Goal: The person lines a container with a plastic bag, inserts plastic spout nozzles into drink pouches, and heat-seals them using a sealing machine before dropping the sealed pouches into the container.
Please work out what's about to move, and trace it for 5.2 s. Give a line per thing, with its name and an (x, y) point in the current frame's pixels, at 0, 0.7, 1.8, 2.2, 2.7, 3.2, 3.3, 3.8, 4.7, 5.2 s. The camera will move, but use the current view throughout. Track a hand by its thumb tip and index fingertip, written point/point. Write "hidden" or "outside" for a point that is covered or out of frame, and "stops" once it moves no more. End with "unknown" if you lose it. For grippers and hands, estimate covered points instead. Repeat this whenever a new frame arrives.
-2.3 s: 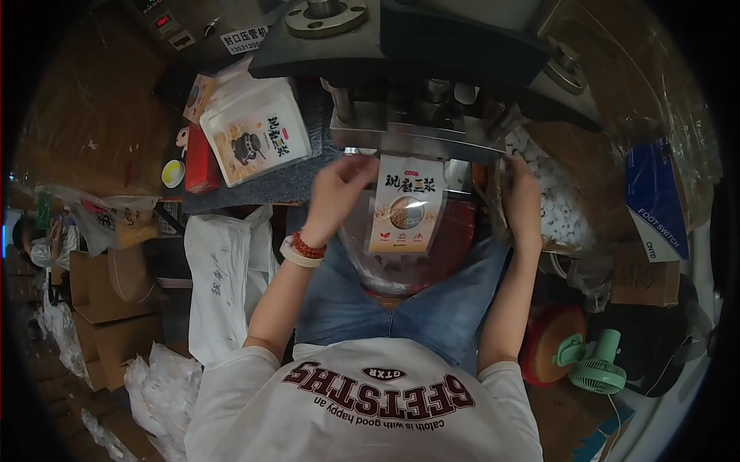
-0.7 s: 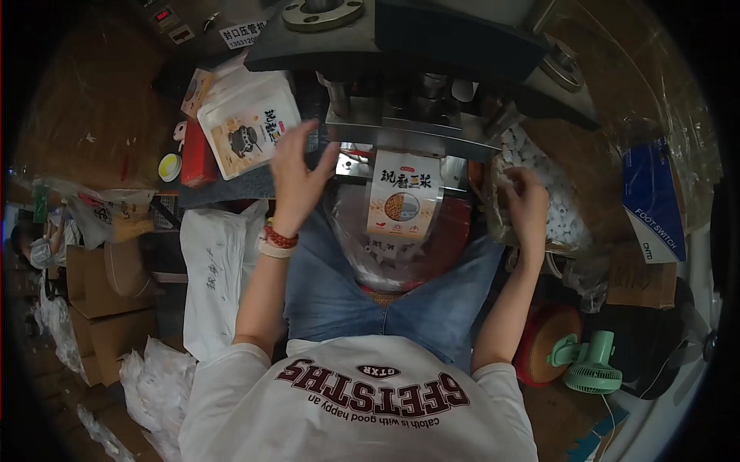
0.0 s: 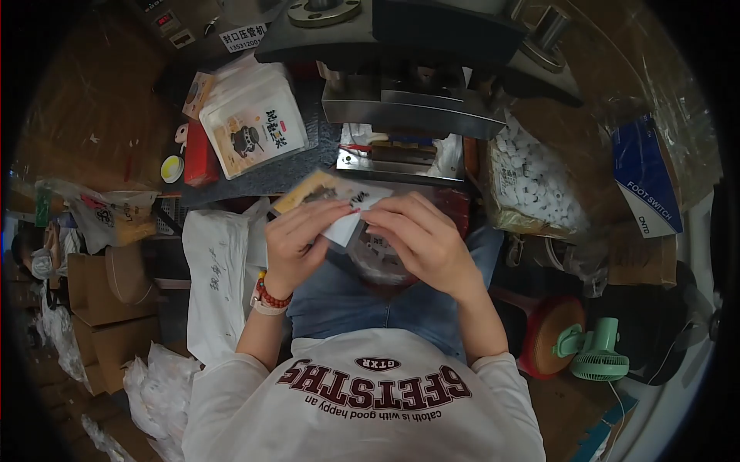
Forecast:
printed drink pouch: (330, 204) (402, 199) hidden hidden hidden hidden hidden hidden hidden hidden
printed drink pouch: (254, 132) (254, 132) (396, 224) (402, 188) (398, 189) hidden hidden hidden hidden hidden
printed drink pouch: hidden hidden (253, 128) (253, 128) (302, 189) (403, 238) (402, 222) (402, 189) hidden hidden
printed drink pouch: hidden hidden hidden hidden (255, 131) (255, 131) (255, 131) (255, 131) (400, 232) (399, 185)
white plastic spout: hidden hidden hidden hidden (463, 182) (416, 185) (410, 163) hidden hidden hidden
left hand: (326, 226)/(345, 204) (388, 159)/(391, 166) (392, 196)/(397, 201) (379, 157)/(376, 155) (308, 212)/(314, 188) (397, 222)/(401, 218) (400, 196)/(405, 203) (342, 152)/(317, 126) (398, 214)/(398, 216) (383, 161)/(380, 154)
right hand: (384, 232)/(375, 209) (503, 163)/(506, 148) (469, 186)/(481, 154) (500, 158)/(503, 142) (450, 191)/(465, 172) (423, 213)/(431, 179) (468, 187)/(483, 162) (515, 161)/(514, 155) (444, 187)/(458, 164) (499, 158)/(503, 152)

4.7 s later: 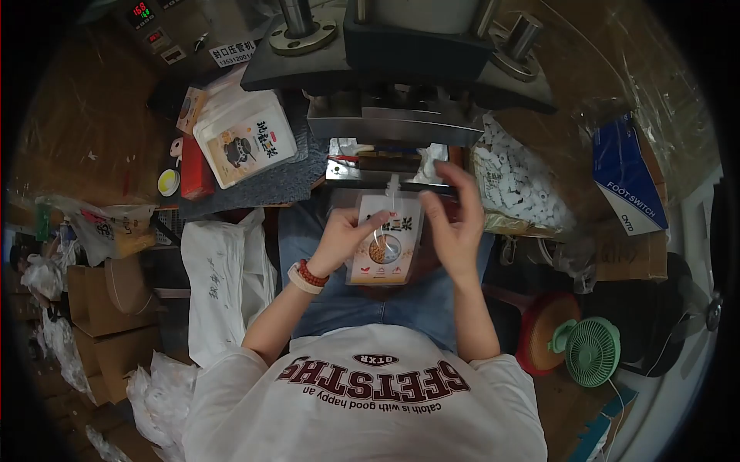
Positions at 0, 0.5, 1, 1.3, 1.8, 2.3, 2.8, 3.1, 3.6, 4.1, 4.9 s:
printed drink pouch: (385, 239) (383, 196) (382, 194) hidden hidden hidden hidden hidden hidden hidden hidden
printed drink pouch: (246, 142) (246, 142) (287, 193) (339, 249) (386, 199) (384, 223) (384, 223) (384, 223) (384, 223) (384, 223) hidden
printed drink pouch: hidden hidden (245, 143) (245, 143) (245, 143) (271, 172) (321, 221) (338, 213) (360, 223) (276, 193) (331, 229)
white plastic spout: hidden hidden (397, 198) (374, 239) hidden hidden hidden hidden hidden hidden hidden
white plastic spout: hidden hidden hidden hidden hidden (490, 168) (382, 233) (392, 230) (404, 216) (441, 216) (380, 232)
left hand: (385, 221)/(386, 222) (370, 171)/(367, 163) (293, 218)/(303, 195) (334, 244)/(351, 225) (380, 168)/(386, 177) (303, 205)/(289, 168) (318, 241)/(338, 221) (332, 238)/(356, 220) (364, 231)/(374, 217) (289, 211)/(293, 192) (331, 240)/(346, 222)
right hand: (426, 195)/(438, 173) (483, 162)/(487, 156) (395, 209)/(401, 188) (376, 248)/(373, 220) (492, 172)/(499, 158) (484, 175)/(492, 156) (381, 242)/(380, 206) (396, 239)/(399, 202) (403, 226)/(405, 191) (436, 226)/(442, 201) (379, 238)/(381, 200)

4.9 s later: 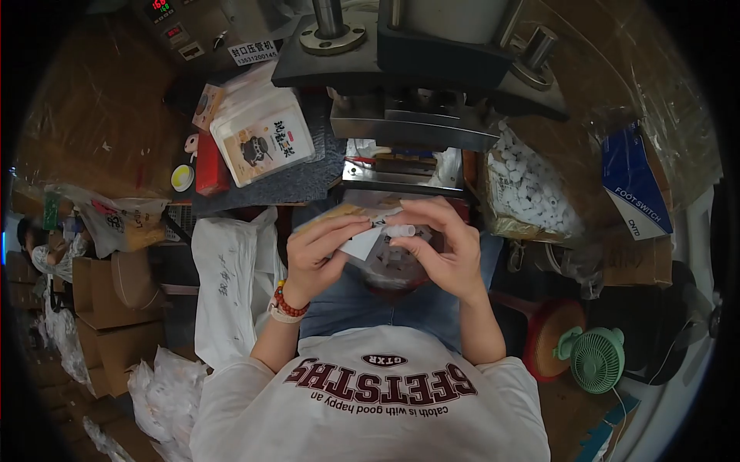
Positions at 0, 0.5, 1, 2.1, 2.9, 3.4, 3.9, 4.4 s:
printed drink pouch: (350, 228) (404, 205) (404, 197) hidden hidden hidden hidden hidden
printed drink pouch: (264, 141) (264, 141) (280, 165) (406, 204) (399, 207) hidden hidden hidden
printed drink pouch: hidden hidden hidden (264, 139) (307, 209) (393, 245) (396, 204) (361, 210)
white plastic spout: (400, 231) (406, 153) hidden hidden hidden hidden hidden hidden
white plastic spout: hidden hidden (512, 162) (407, 156) hidden hidden hidden hidden
white plastic spout: hidden hidden hidden hidden (415, 222) (406, 198) hidden hidden
left hand: (349, 238)/(365, 221) (397, 177)/(404, 185) (320, 198)/(306, 164) (401, 177)/(407, 182) (313, 228)/(324, 204) (388, 226)/(392, 226) (400, 172)/(404, 173) (308, 113)/(265, 97)
right hand: (398, 237)/(403, 199) (506, 169)/(513, 160) (507, 172)/(516, 161) (503, 166)/(505, 148) (413, 233)/(415, 208) (426, 226)/(427, 194) (450, 315)/(459, 293) (371, 442)/(373, 440)

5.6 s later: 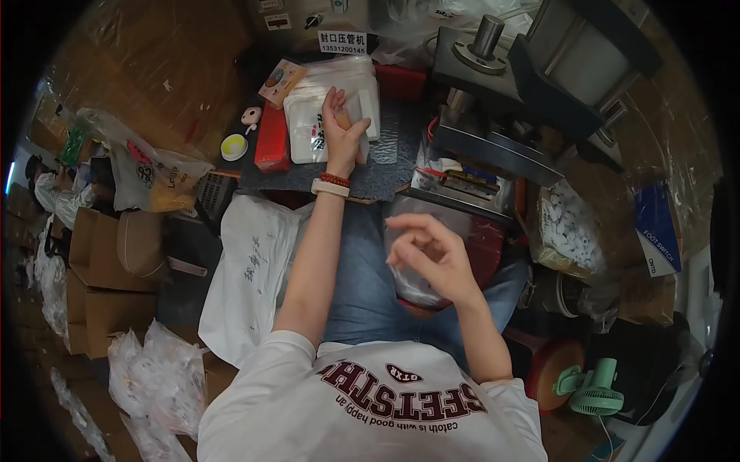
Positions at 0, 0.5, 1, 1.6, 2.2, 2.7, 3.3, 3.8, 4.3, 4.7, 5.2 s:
bunch of printed drink pouches: (345, 129) (347, 131) (349, 129) (349, 130) (331, 135) (293, 148) (330, 125) (328, 135) (329, 131) (345, 128) (341, 139)
left hand: (368, 121)/(334, 87) (363, 122)/(335, 87) (365, 121)/(337, 87) (361, 124)/(332, 90) (348, 143)/(328, 136) (252, 163)/(256, 134) (322, 141)/(317, 115) (310, 141)/(306, 123) (314, 156)/(315, 137) (309, 145)/(312, 123) (385, 130)/(367, 96)
right hand: (400, 251)/(389, 225) (399, 246)/(389, 237) (375, 128)/(375, 122) (366, 95)/(364, 108) (339, 118)/(341, 115) (326, 131)/(324, 80) (358, 128)/(353, 114) (353, 125)/(347, 105) (334, 97)/(345, 51) (343, 171)/(344, 131) (491, 344)/(481, 358)

